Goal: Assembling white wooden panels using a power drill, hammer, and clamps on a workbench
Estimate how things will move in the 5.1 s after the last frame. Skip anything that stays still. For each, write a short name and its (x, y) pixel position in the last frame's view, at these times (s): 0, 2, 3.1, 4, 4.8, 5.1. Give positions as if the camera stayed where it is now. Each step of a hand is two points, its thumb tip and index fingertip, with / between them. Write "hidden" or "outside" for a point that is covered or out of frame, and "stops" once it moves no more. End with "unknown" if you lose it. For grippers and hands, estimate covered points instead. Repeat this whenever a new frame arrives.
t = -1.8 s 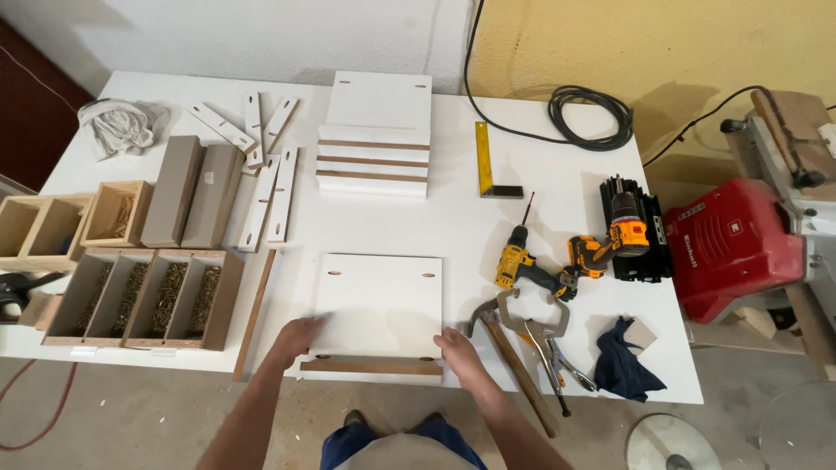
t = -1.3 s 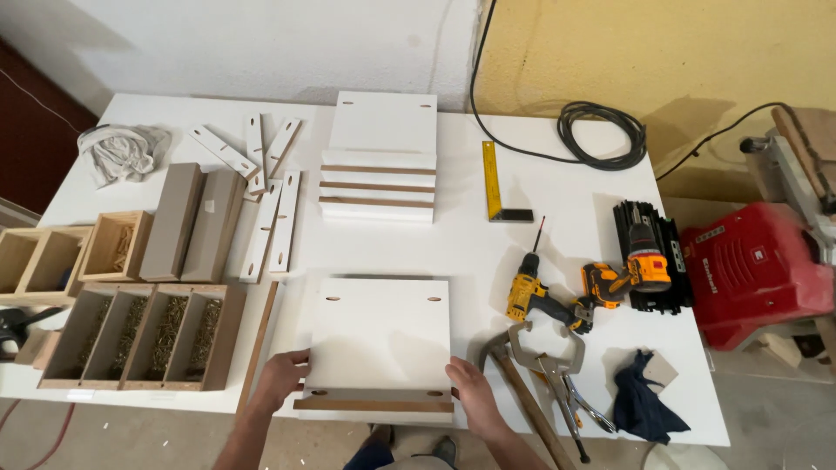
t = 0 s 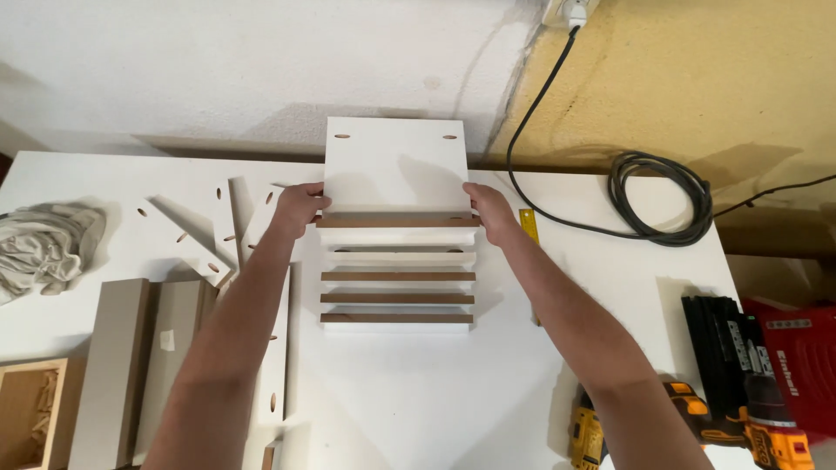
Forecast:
left hand: (330, 201)/(324, 186) outside unknown
right hand: (463, 181)/(472, 185) outside outside unknown

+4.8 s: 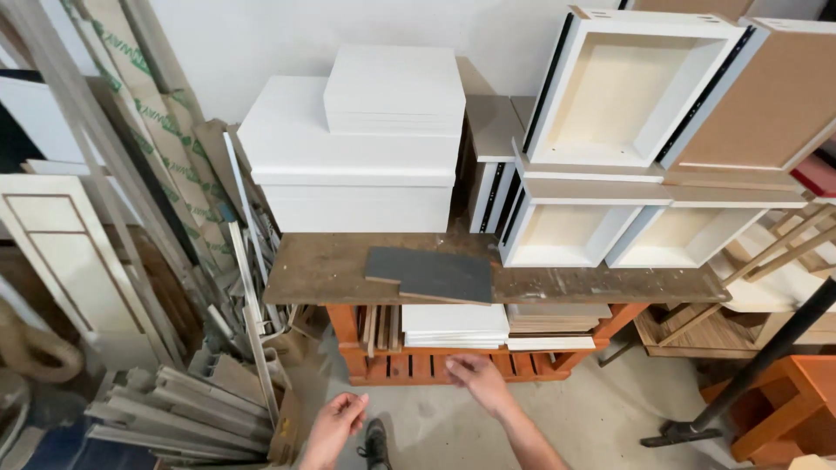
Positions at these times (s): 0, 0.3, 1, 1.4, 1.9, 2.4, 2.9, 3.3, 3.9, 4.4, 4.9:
flat white panel with pocket holes: (395, 78) (395, 78) (405, 97) (411, 105) (514, 193) outside outside hidden hidden hidden hidden
left hand: (365, 394)/(360, 414) (340, 216)/(339, 205) (303, 104)/(325, 115) (344, 136)/(347, 126) (430, 203)/(450, 217) outside outside unknown
right hand: (448, 363)/(443, 363) (435, 193)/(447, 180) (500, 124)/(464, 128) (460, 135)/(463, 130) (546, 277)/(545, 274) outside unknown

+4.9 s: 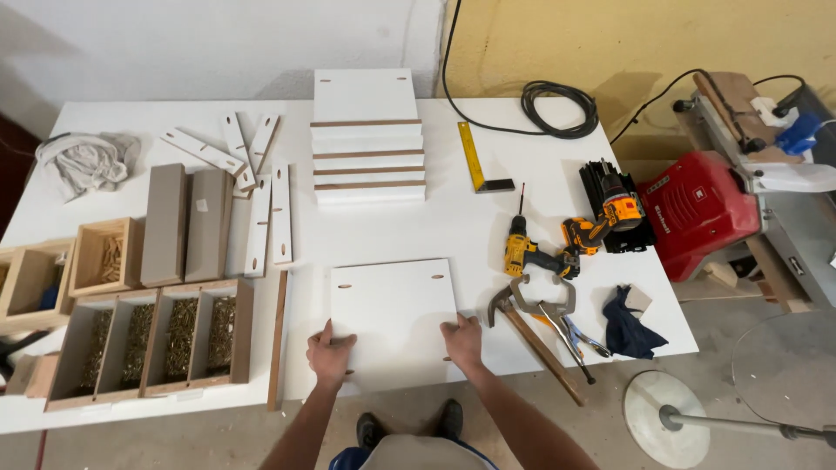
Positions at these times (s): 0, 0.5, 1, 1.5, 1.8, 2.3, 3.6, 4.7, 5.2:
coiled black cable: (559, 110) (559, 110) (559, 110) (565, 107) (589, 122) (593, 122) (580, 125) stops
yellow try square: (472, 159) (472, 159) (472, 159) (472, 159) (472, 159) (472, 159) (440, 196) (164, 291) (173, 295)
left hand: (355, 337)/(330, 321) (368, 309)/(355, 287) (423, 227)/(411, 236) (428, 214)/(416, 223) (428, 216)/(414, 225) (428, 213)/(417, 222) (420, 223)/(413, 229) unknown
right hand: (440, 326)/(451, 320) (443, 307)/(454, 296) (515, 154)/(515, 152) (542, 125)/(553, 129) (557, 121)/(570, 124) (552, 118)/(574, 120) (450, 221)/(451, 216) (190, 309)/(199, 287) (295, 440)/(286, 422)

